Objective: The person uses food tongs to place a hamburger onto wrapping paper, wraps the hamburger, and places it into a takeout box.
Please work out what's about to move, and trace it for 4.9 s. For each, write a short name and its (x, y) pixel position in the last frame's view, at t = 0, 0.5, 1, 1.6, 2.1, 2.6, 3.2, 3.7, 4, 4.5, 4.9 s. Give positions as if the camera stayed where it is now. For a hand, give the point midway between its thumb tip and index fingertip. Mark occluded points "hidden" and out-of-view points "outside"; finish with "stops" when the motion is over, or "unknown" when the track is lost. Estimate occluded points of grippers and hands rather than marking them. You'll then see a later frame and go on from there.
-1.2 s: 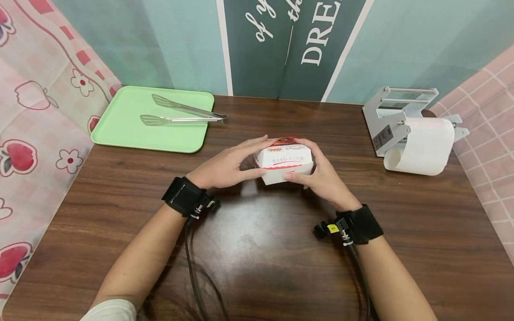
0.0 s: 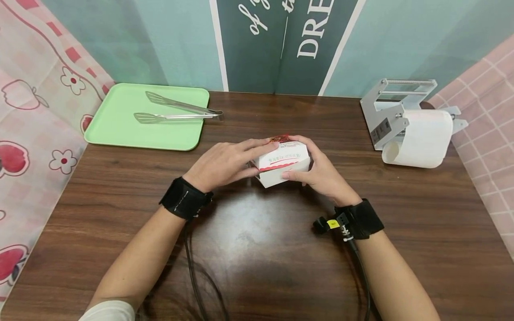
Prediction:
left hand: (273, 160) (275, 155) (274, 156) (272, 162) (277, 159) (281, 156) (280, 148) (281, 149) (282, 149) (282, 159) (276, 155)

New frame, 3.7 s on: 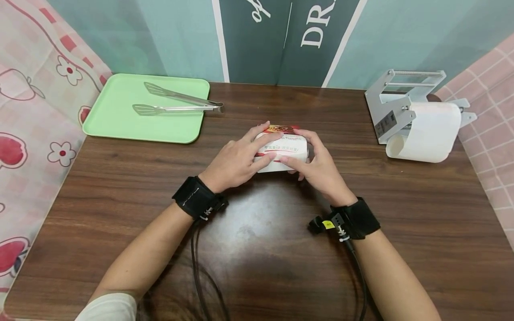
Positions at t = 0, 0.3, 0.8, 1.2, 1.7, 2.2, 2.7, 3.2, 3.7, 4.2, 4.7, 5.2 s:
left hand: (284, 144) (285, 143) (284, 154) (278, 149) (285, 151) (283, 149) (285, 149) (262, 124) (270, 130) (275, 135) (272, 135) unknown

